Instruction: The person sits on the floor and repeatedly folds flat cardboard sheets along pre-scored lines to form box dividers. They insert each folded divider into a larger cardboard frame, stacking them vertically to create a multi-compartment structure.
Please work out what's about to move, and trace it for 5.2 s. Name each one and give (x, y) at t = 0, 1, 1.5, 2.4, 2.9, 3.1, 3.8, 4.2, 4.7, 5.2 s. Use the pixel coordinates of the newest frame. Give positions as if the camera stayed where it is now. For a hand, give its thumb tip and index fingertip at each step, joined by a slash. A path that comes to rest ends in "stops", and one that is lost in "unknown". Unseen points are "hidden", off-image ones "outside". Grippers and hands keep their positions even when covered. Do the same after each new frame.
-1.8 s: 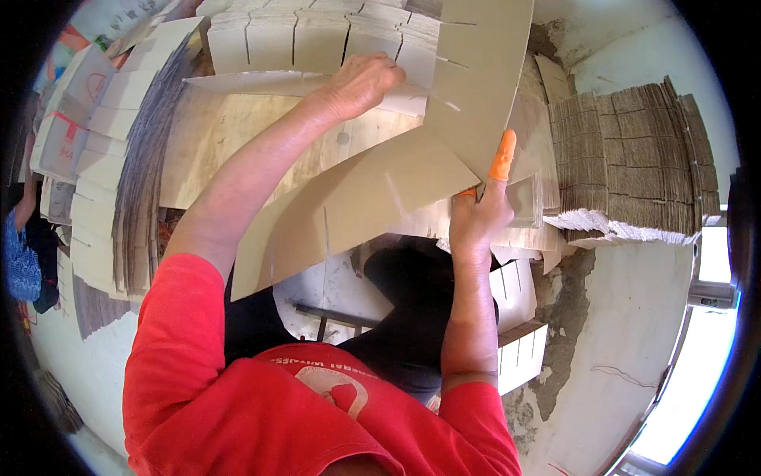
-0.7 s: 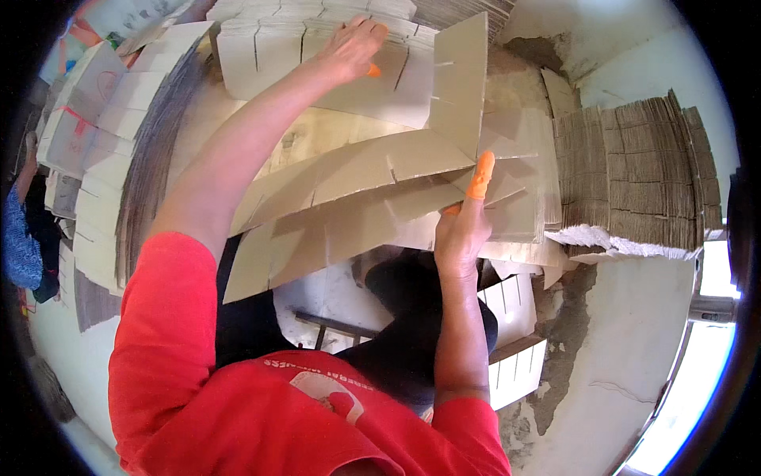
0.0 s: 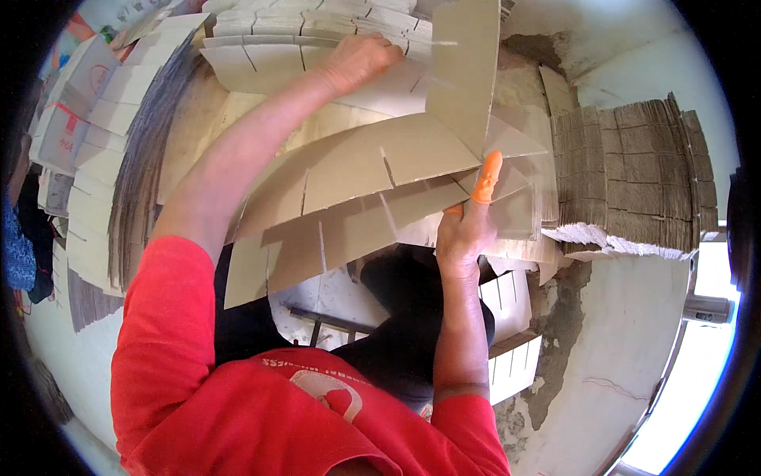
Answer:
short slotted cardboard sheet: (461, 98) (467, 121) (451, 113) (451, 115) (451, 119) (447, 116) (450, 125) (442, 136) (442, 147) (437, 144)
long slotted cardboard strip: (354, 231) (362, 236) (364, 246) (365, 247) (366, 249) (363, 249) (367, 251) (367, 263) (361, 249) (344, 200)
long slotted cardboard strip: (351, 164) (364, 165) (351, 192) (347, 195) (353, 188) (351, 188) (352, 189) (353, 187) (334, 189) (337, 167)
long slotted cardboard strip: (321, 69) (366, 120) (347, 148) (345, 146) (352, 144) (350, 146) (354, 148) (351, 157) (331, 149) (336, 133)
long slotted cardboard strip: hidden (328, 64) (319, 61) (319, 72) (335, 85) (337, 86) (334, 94) (326, 109) (312, 119) (318, 92)
left hand: (377, 63)/(391, 57) (432, 118)/(431, 108) (368, 60)/(378, 34) (380, 62)/(390, 55) (394, 66)/(397, 59) (391, 67)/(393, 63) (397, 78)/(402, 75) (387, 100)/(395, 91) (300, 298)/(333, 246) (331, 149)/(356, 96)
right hand: (459, 198)/(491, 159) (456, 208)/(492, 160) (456, 206)/(480, 171) (457, 207)/(479, 171) (455, 218)/(478, 164) (455, 220)/(475, 162) (462, 222)/(478, 163) (457, 220)/(476, 161) (464, 213)/(480, 155) (446, 212)/(464, 155)

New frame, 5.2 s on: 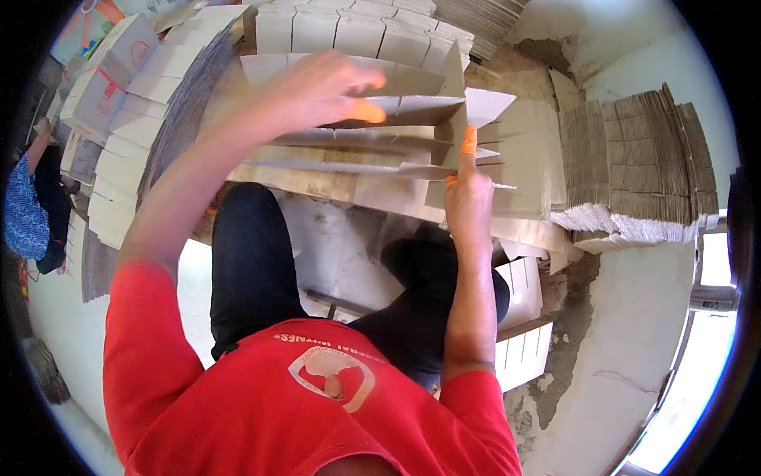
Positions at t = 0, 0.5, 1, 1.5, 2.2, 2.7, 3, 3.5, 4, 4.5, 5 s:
short slotted cardboard sheet: (452, 121) (446, 119) (447, 116) (446, 116) (440, 113) (445, 119) (439, 116) (435, 125) (448, 125) stops
long slotted cardboard strip: (363, 111) (358, 118) (361, 121) (360, 122) (355, 117) (362, 114) (356, 110) (348, 100) stops
long slotted cardboard strip: (351, 71) (348, 73) (344, 77) (341, 82) (337, 84) (344, 64) (337, 68) (340, 69) (356, 74) stops
left hand: (360, 120)/(382, 77) (406, 112)/(415, 102) (386, 80)/(393, 67) (383, 75)/(389, 70) (380, 82)/(392, 70) (411, 81)/(420, 66) (383, 102)/(385, 98) (389, 143)/(389, 126) (356, 53)/(357, 34) (308, 64)/(324, 39) (377, 182)/(384, 139)
right hand: (460, 184)/(475, 130) (458, 182)/(472, 130) (463, 182)/(476, 129) (466, 179)/(477, 125) (465, 174)/(465, 116) (468, 172)/(471, 120) (465, 172)/(467, 119) (455, 184)/(461, 127) (468, 179)/(468, 130) (525, 196)/(534, 184) (537, 182)/(551, 178)

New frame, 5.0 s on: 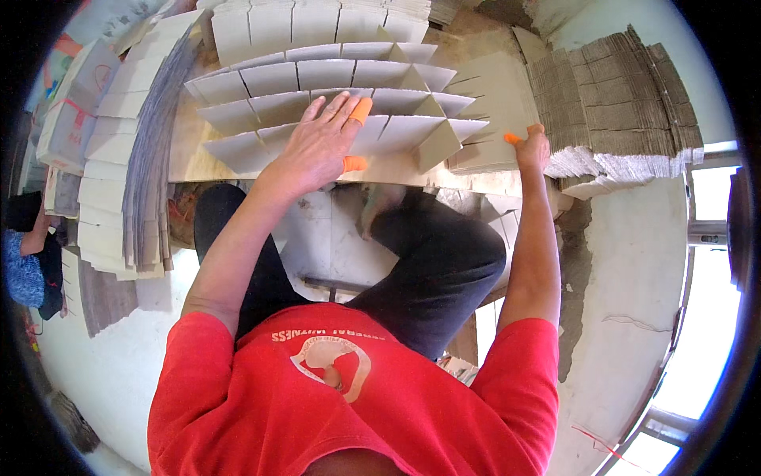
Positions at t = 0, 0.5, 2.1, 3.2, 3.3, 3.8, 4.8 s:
long slotted cardboard strip: (347, 136) (343, 138) (316, 141) stops
long slotted cardboard strip: (321, 52) (321, 52) (303, 57) (302, 57) (300, 57) (262, 54) (262, 54)
short slotted cardboard sheet: (493, 107) (514, 54) (400, 62) (363, 83) (362, 89) (373, 99) (373, 99)
short slotted cardboard sheet: hidden hidden hidden (491, 104) (491, 104) (491, 104) (434, 24)
left hand: (358, 152)/(359, 109) (334, 136)/(333, 113) (311, 57)/(316, 40) (318, 50)/(322, 43) (316, 50)/(319, 38) (249, 87)/(244, 58) (285, 135)/(281, 113)
right hand: (517, 136)/(531, 131) (545, 94)/(575, 69) (451, 100)/(468, 45) (403, 133)/(387, 88) (395, 136)/(382, 98) (515, 142)/(527, 132) (488, 67)/(512, 43)

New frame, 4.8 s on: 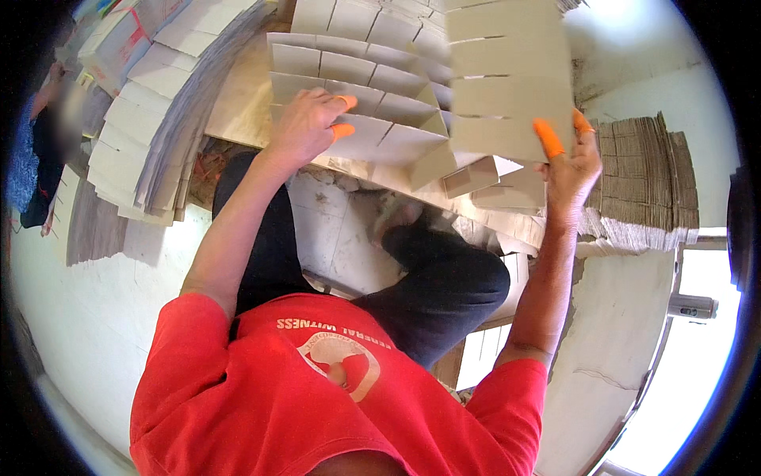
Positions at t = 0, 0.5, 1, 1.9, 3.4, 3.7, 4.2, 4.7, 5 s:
long slotted cardboard strip: (375, 137) (371, 140) (368, 142) (371, 138) (385, 137) (385, 137) (340, 135) stops
short slotted cardboard sheet: (509, 74) (433, 73) (425, 71) (397, 82) (386, 111) (386, 111) hidden hidden hidden
short slotted cardboard sheet: hidden hidden hidden (523, 157) (530, 155) (576, 82) (377, 50) (359, 53) (351, 51)
left hand: (347, 126)/(351, 104) (349, 126)/(352, 117) (351, 124)/(354, 115) (354, 120)/(358, 113) (305, 121)/(307, 91) (305, 118)/(309, 94) (308, 114)/(313, 104) (311, 111)/(316, 101) (312, 110)/(317, 98)
right hand: (544, 124)/(566, 109) (473, 114)/(496, 72) (458, 105)/(481, 64) (421, 110)/(431, 73) (546, 182)/(565, 185) (579, 126)/(610, 120) (419, 71)/(445, 27) (402, 69)/(417, 31) (395, 59)/(398, 29)

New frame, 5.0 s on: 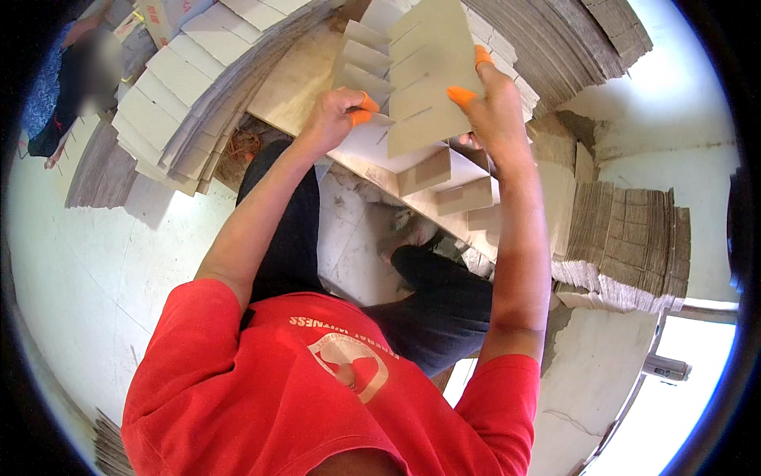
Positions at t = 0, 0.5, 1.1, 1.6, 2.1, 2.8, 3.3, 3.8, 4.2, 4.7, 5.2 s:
long slotted cardboard strip: (380, 150) (395, 152) (407, 148) hidden hidden hidden hidden hidden hidden hidden hidden
short slotted cardboard sheet: (430, 79) (396, 89) (381, 106) hidden hidden hidden hidden hidden hidden hidden hidden
assembled cardboard divider grid: hidden hidden (440, 114) (428, 116) (405, 2) (231, 24) (305, 15) (305, 15) hidden hidden hidden
short slotted cardboard sheet: hidden hidden (542, 200) (542, 200) (542, 200) (542, 200) (540, 209) (612, 181) (581, 135) (575, 134) (571, 141)
long slotted cardboard strip: hidden hidden (438, 71) (438, 71) (438, 71) (438, 71) (438, 71) (438, 71) (436, 74) (433, 95) (432, 104)
left hand: (365, 118)/(372, 109) (368, 115)/(375, 107) (366, 118)/(380, 89) (385, 93)/(421, 66) (312, 58)/(345, 32) (221, 61)/(228, 36) (284, 83)/(289, 66) (437, 83)/(449, 66) (469, 77)/(484, 66) (468, 101)/(470, 102) (473, 124)/(476, 127)
right hand: (464, 96)/(471, 68) (409, 110)/(419, 78) (415, 100)/(438, 95) (439, 147)/(450, 140) (525, 157)/(534, 136) (540, 224)/(563, 222) (546, 228)/(554, 228) (590, 211)/(606, 211) (561, 177)/(591, 176) (550, 173)/(582, 170) (545, 177)/(582, 166)

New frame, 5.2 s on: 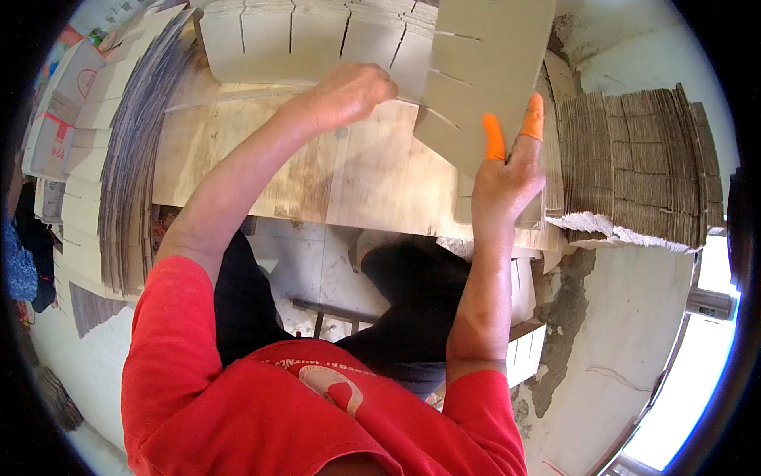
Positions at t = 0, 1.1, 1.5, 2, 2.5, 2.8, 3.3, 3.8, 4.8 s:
short slotted cardboard sheet: (482, 74) (452, 69) (469, 57) (463, 52) (460, 59) (454, 77) (469, 82) (453, 63) (448, 88)
long slotted cardboard strip: (315, 95) (330, 122) (349, 150) (345, 170) (349, 172) (350, 173) (350, 191) (347, 202) (349, 198)
long slotted cardboard strip: (315, 45) (315, 45) (315, 45) (307, 54) (310, 71) (331, 93) (351, 151) (341, 153) (346, 161)
long slotted cardboard strip: hidden hidden hidden hidden (308, 38) (308, 38) (308, 38) (305, 45) (319, 92)
left hand: (371, 95)/(377, 97) (394, 144)/(408, 138) (364, 47)/(374, 16) (358, 38)/(368, 29) (381, 69)/(385, 71) (406, 94)/(411, 93) (384, 58)/(389, 23) (349, 33)/(362, 19) (390, 76)/(396, 70)
right hand: (492, 128)/(541, 95) (445, 150)/(483, 100) (453, 154)/(499, 105) (458, 157)/(504, 105) (457, 159)/(497, 104) (454, 163)/(486, 106) (450, 189)/(488, 134) (453, 180)/(485, 129) (446, 182)/(477, 127)

